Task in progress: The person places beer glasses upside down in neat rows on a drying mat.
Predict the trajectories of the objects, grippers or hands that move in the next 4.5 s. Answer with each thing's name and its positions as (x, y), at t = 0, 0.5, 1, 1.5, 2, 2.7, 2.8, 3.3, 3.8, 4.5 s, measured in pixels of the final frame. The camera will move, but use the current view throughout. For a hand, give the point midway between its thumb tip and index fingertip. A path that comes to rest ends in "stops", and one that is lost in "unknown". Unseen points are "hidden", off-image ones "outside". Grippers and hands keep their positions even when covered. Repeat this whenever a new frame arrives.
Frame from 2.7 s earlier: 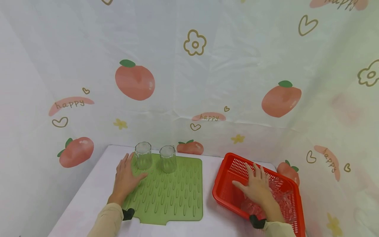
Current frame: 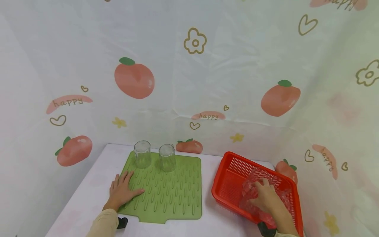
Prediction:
clear glass beer mug: (250, 199) (250, 195) (248, 191) (242, 184) (236, 177) (224, 171) (222, 168) (213, 164) (206, 162) (196, 161)
right hand: (250, 195) (250, 191) (248, 185) (244, 179) (242, 172) (233, 166) (232, 165) (223, 161) (217, 160) (206, 158)

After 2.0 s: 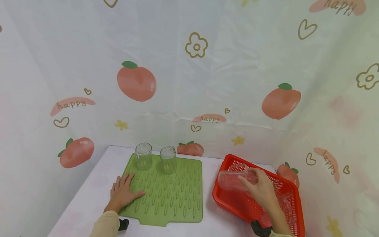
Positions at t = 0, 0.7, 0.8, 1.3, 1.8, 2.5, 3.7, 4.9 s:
clear glass beer mug: (237, 180) (225, 173) (223, 170) (214, 166) (207, 164) (197, 163) (185, 164) (183, 165)
right hand: (243, 174) (234, 168) (233, 167) (224, 163) (218, 162) (207, 161) (196, 160) (195, 163)

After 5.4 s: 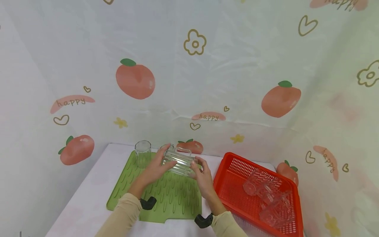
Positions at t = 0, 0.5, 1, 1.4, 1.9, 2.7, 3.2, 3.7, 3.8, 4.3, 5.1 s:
clear glass beer mug: (180, 163) (180, 163) (181, 164) (182, 164) (182, 165) (187, 160) (189, 158) (190, 159) (190, 159) (192, 160) (193, 160)
left hand: (170, 153) (173, 153) (176, 154) (178, 156) (182, 158) (193, 155) (197, 157) stops
right hand: (192, 161) (189, 163) (191, 163) (192, 163) (196, 167) (208, 168) (212, 168) (215, 169) (215, 169) (217, 171) (219, 171)

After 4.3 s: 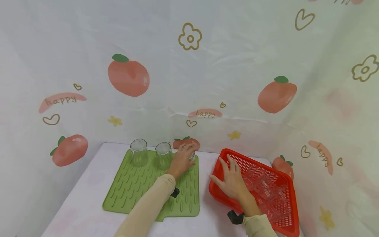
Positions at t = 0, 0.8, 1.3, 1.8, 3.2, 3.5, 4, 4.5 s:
left hand: (195, 157) (194, 155) (191, 153) (179, 155) (141, 167) (136, 168) (129, 173) (128, 178)
right hand: (214, 168) (216, 168) (221, 167) (227, 166) (238, 163) (238, 164) (243, 164) (245, 168)

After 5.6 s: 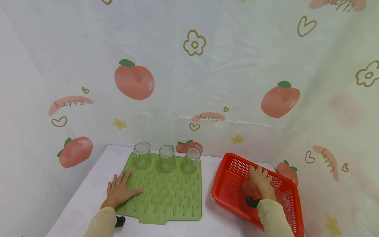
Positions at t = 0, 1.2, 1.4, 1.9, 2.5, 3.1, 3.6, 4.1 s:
clear glass beer mug: (252, 182) (245, 181) (243, 178) (240, 174) (236, 170) (227, 167) (216, 167) (203, 168)
right hand: (251, 176) (242, 175) (242, 175) (239, 172) (235, 166) (227, 164) (218, 165) (206, 166)

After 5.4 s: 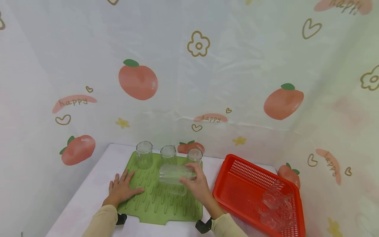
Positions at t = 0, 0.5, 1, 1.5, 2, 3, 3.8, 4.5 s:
clear glass beer mug: (177, 174) (175, 175) (174, 176) (171, 176) (169, 174) (168, 175) (152, 167) (143, 172)
left hand: (136, 182) (135, 177) (141, 173) (153, 167) (158, 166) (160, 167) (145, 161) (145, 169)
right hand: (180, 173) (179, 175) (177, 176) (175, 176) (175, 174) (172, 175) (178, 177) (187, 177)

